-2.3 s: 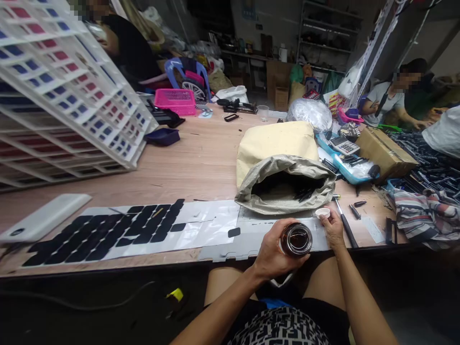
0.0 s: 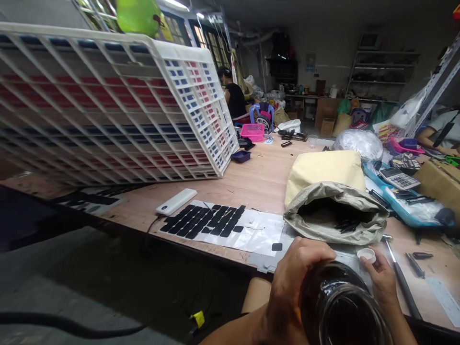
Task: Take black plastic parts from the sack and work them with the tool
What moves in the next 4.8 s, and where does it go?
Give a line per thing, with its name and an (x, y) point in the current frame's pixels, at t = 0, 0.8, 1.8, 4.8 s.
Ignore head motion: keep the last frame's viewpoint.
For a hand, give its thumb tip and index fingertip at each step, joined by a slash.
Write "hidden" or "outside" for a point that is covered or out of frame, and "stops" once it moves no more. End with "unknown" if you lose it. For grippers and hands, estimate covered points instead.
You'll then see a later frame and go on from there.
glass bottle of brown drink: (341, 309) (338, 310) (341, 287) (344, 290)
left hand: (342, 297)/(331, 260) (339, 303)/(334, 270) (355, 316)/(332, 264) (358, 303)/(345, 256)

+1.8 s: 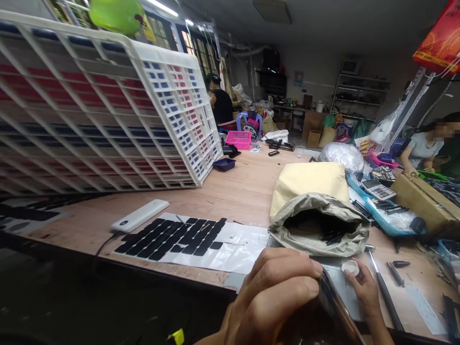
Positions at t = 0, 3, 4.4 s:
glass bottle of brown drink: (327, 316) (330, 312) (331, 288)
white bottle cap: (350, 268) (359, 268) (347, 283)
left hand: outside/(318, 291) (344, 324)/(331, 273) (339, 304)/(333, 274)
right hand: (347, 270)/(351, 260) (364, 268)/(361, 256) (332, 286)/(344, 275)

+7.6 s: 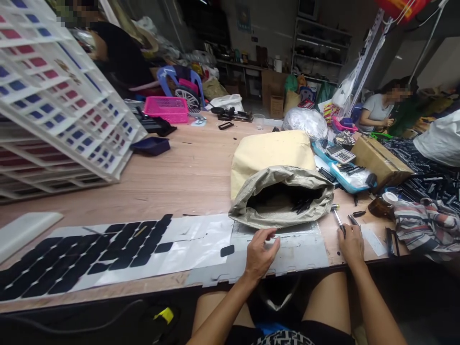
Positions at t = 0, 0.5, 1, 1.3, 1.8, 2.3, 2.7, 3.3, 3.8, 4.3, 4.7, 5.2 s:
small hammer: (341, 226) (342, 225) (342, 225) (343, 225) (349, 222) (303, 257) (291, 259) (319, 232) (322, 221) stops
black plastic part: hidden hidden (302, 218) (279, 237) (278, 236) (280, 236) (278, 236) (279, 237) (282, 273) hidden hidden hidden
left hand: (277, 237)/(278, 231) (304, 210)/(303, 209) (301, 220)/(300, 219) (279, 238)/(279, 235) (279, 239)/(278, 234) (280, 240)/(280, 235) (280, 239)/(281, 235) (279, 241)/(279, 237) (280, 280)/(283, 273) (281, 310)/(279, 308) (300, 209)/(301, 207) (297, 214)/(297, 210)
right hand: (341, 230)/(343, 227) (342, 230)/(343, 224) (342, 230)/(343, 225) (342, 230)/(343, 226) (349, 226)/(349, 225) (304, 270)/(304, 249) (294, 268)/(290, 250) (322, 239)/(320, 226) (326, 228)/(326, 218) stops

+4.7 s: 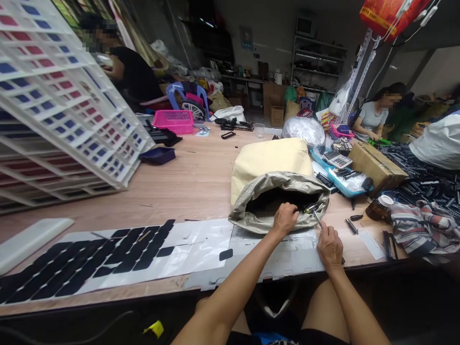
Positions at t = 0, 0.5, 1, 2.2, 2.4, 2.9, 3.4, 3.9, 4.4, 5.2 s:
small hammer: (319, 221) (319, 223) (320, 224) (298, 255) (306, 247) (333, 225) (331, 226) (329, 224) (330, 224) (291, 255)
black plastic part: hidden (295, 213) (277, 240) (278, 239) (277, 240) (276, 239) hidden hidden hidden hidden
left hand: (297, 213)/(298, 210) (294, 217)/(294, 214) (277, 242)/(279, 236) (277, 243)/(279, 237) (277, 243)/(279, 237) (275, 247)/(277, 244) (275, 300)/(270, 302) (293, 198)/(288, 202) (280, 244)/(278, 241) (279, 245)/(276, 240)
right hand: (324, 232)/(323, 222) (324, 232)/(322, 222) (323, 232)/(323, 220) (300, 266)/(297, 251) (308, 258)/(307, 243) (335, 236)/(335, 226) (333, 236)/(333, 227) (331, 236)/(333, 227) (332, 236)/(332, 226) (290, 266)/(287, 248)

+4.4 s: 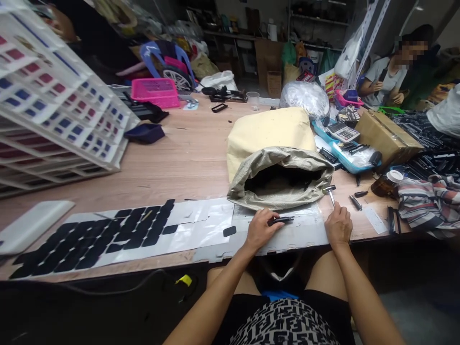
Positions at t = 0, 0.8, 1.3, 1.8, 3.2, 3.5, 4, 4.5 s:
small hammer: (333, 201) (294, 232) (296, 233) (342, 199) (336, 202) (336, 201) (306, 231) (288, 236)
black plastic part: hidden hidden hidden hidden (297, 186) (280, 220) stops
left hand: (283, 221)/(280, 217) (282, 221)/(279, 217) (281, 221)/(277, 219) (280, 216)/(278, 215) (293, 191)/(293, 187) (280, 222)/(280, 217) stops
right hand: (335, 213)/(336, 203) (293, 242)/(289, 225) (300, 241)/(296, 226) (341, 211)/(341, 201) (332, 210)/(332, 205) (334, 210)/(332, 200) (307, 240)/(307, 226) (293, 243)/(289, 228)

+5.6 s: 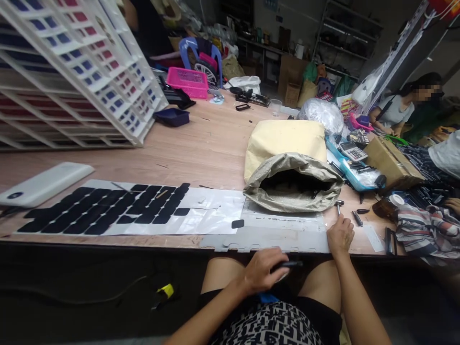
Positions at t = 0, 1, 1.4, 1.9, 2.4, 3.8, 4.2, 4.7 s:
small hammer: (339, 215) (338, 216) (338, 216) (310, 242) (305, 243) (341, 217) stops
left hand: (286, 264)/(288, 262) (292, 186)/(288, 186) (288, 230)/(288, 225) (289, 228)/(289, 223) (289, 228)/(289, 223) (286, 278)/(285, 275) (279, 184)/(273, 187) (292, 206)/(291, 203)
right hand: (338, 223)/(341, 216) (335, 224)/(340, 216) (337, 224)/(341, 215) (310, 249)/(309, 238) (306, 252)/(302, 239) (340, 222)/(343, 217) stops

